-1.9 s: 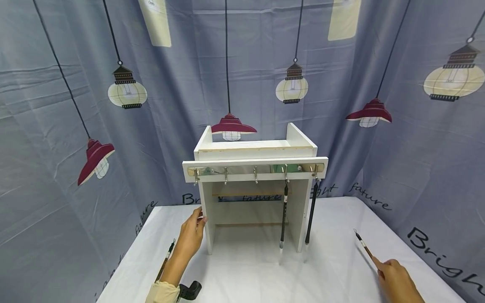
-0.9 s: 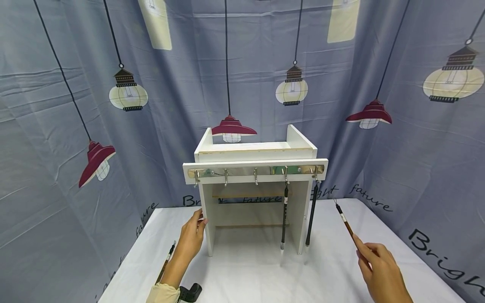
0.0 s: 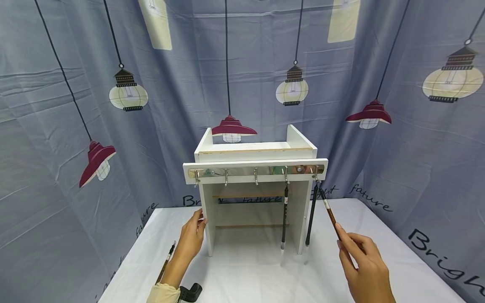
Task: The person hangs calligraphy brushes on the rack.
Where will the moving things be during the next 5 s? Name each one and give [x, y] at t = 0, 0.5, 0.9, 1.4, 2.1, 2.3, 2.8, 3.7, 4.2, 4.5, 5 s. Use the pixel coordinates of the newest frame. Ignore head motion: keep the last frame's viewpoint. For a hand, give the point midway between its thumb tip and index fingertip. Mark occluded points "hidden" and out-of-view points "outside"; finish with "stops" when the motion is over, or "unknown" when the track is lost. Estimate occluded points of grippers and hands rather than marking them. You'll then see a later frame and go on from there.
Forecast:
reddish-brown calligraphy brush: [336, 228] [304, 223] [285, 221] [277, 219] [275, 219] [275, 219] [274, 218] [261, 220] [257, 219] stops
right hand: [345, 237] [313, 233] [297, 232] [287, 229] [285, 228] [285, 228] [283, 228] [269, 228] [264, 225] [264, 225] [286, 227]

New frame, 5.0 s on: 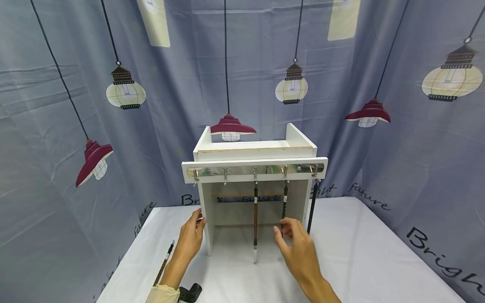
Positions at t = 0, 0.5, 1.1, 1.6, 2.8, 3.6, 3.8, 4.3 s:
left hand: [210, 215] [210, 214] [210, 215] [207, 218] [181, 275] [175, 276] stops
right hand: [286, 226] [332, 202] [312, 210] [311, 213] stops

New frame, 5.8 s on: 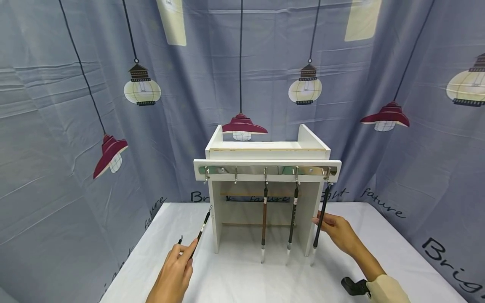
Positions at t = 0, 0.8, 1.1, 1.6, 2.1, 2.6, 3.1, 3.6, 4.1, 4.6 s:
black calligraphy brush: [196, 243] [212, 229] [218, 225] [220, 223] [220, 222] [222, 220] [223, 221] [224, 221] [226, 222] [230, 222]
left hand: [200, 251] [216, 236] [222, 234] [224, 232] [224, 230] [225, 228] [227, 228] [228, 227] [231, 228] [235, 225]

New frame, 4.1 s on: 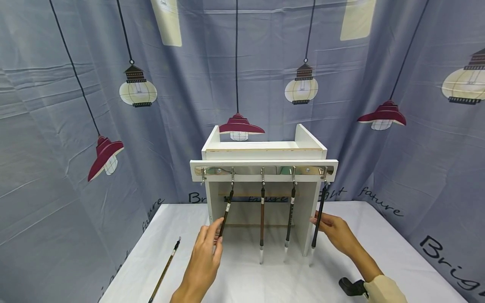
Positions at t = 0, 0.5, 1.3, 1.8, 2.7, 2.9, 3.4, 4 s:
black calligraphy brush: [224, 223] [228, 223] [234, 221] stops
left hand: [228, 229] [232, 226] [239, 223] [235, 222] [197, 239] [188, 246] [180, 259] [178, 266]

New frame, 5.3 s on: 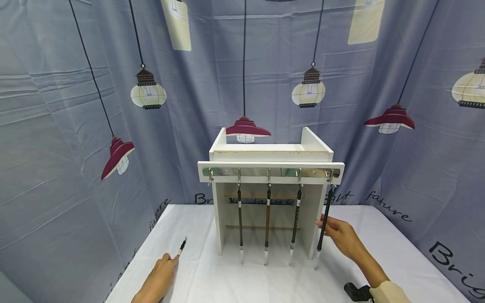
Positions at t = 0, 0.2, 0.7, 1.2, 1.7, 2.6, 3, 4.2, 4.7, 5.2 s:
golden-brown calligraphy brush: [173, 267] [173, 267] [172, 267] [172, 257] [177, 247] [189, 234] [193, 227] [197, 222] [199, 222] [203, 222]
left hand: [181, 265] [180, 264] [179, 264] [181, 254] [186, 247] [197, 238] [199, 232] [202, 226] [204, 227] [207, 225]

